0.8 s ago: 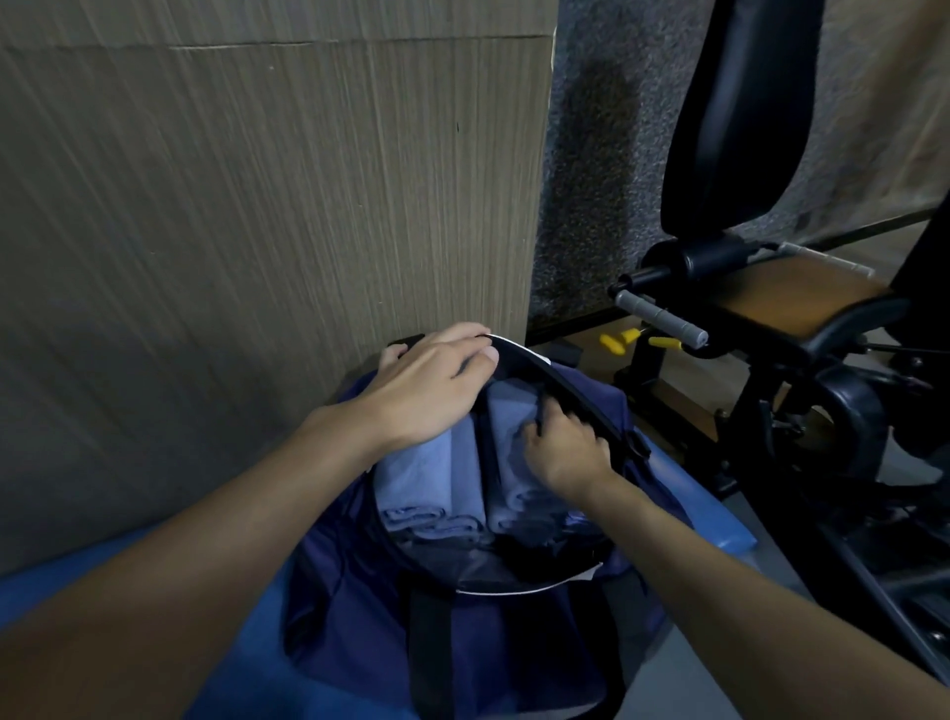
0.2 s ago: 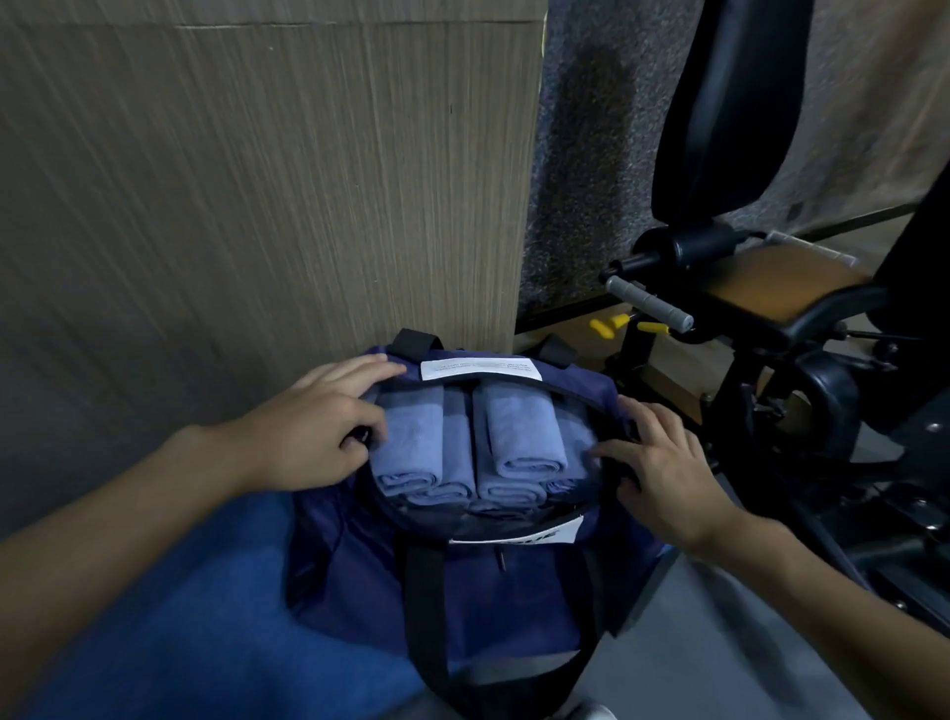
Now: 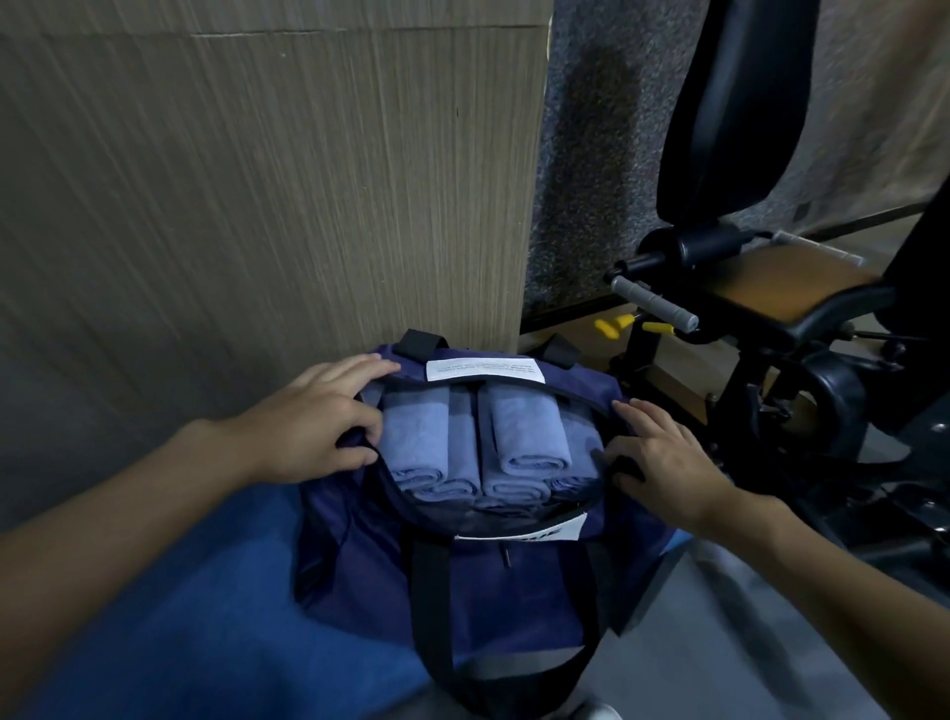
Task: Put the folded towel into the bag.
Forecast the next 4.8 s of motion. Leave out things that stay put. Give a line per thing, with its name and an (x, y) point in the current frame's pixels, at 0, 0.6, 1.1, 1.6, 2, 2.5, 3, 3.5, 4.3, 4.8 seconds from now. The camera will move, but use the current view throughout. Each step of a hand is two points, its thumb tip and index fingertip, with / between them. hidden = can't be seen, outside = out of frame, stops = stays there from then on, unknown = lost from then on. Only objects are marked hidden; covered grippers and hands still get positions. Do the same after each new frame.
navy blue duffel bag: (487, 512) (486, 501) (484, 497) (482, 490) (469, 482) (474, 481) (465, 487) (460, 487) (465, 482) (464, 480)
left hand: (375, 458)/(370, 453) (355, 411)/(351, 425) (334, 400)/(324, 425) (353, 395)/(337, 428) (330, 369)/(316, 403) (464, 346)/(466, 340) (577, 358)/(580, 359) (569, 361)/(593, 360) (631, 378)/(603, 368) (637, 379)/(623, 382)
right hand: (611, 475)/(598, 455) (608, 440)/(596, 431) (637, 409)/(626, 419) (636, 378)/(618, 374) (614, 372)/(612, 392) (619, 353)/(614, 371) (641, 387)/(625, 366) (606, 404)/(604, 392) (634, 372)/(650, 391) (635, 371)/(636, 381)

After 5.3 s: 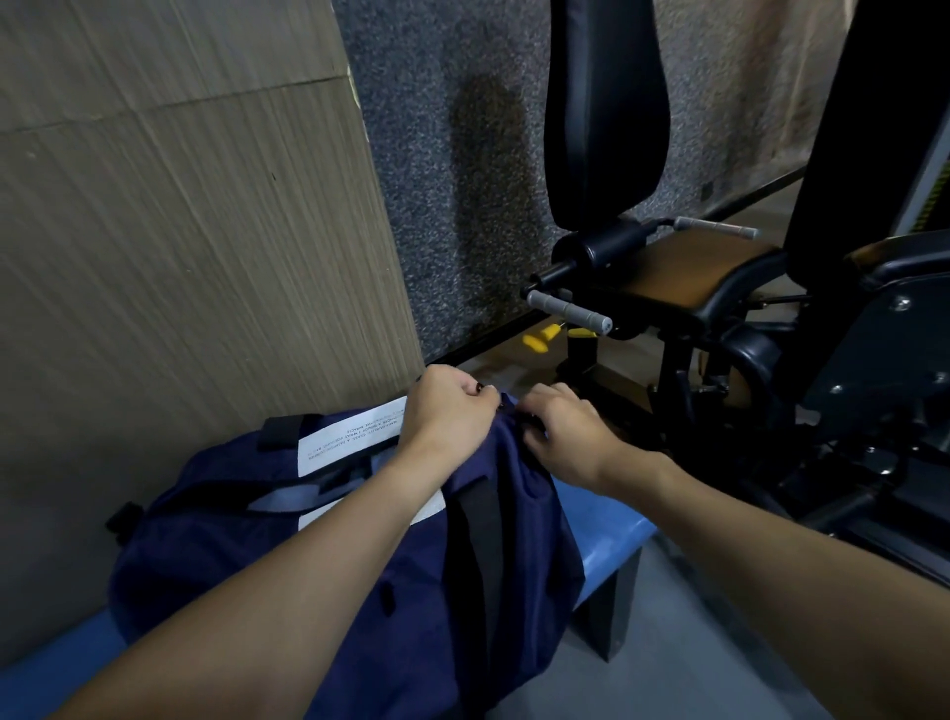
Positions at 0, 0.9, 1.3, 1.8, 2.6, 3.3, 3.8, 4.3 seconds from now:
navy blue duffel bag: (356, 572) (360, 576) (364, 575) (369, 578) (375, 576) (182, 603) outside outside
left hand: (488, 387)/(471, 419) (374, 415)/(363, 441) (277, 452)/(270, 470) (183, 476)/(174, 490) (222, 483)/(221, 482) outside outside outside
right hand: (524, 422)/(517, 421) (421, 433)/(424, 404) (438, 421)/(446, 424) (447, 422)/(455, 424) (452, 429)/(457, 424) (290, 384)/(300, 392) (104, 417)/(123, 430) (113, 563)/(98, 521)

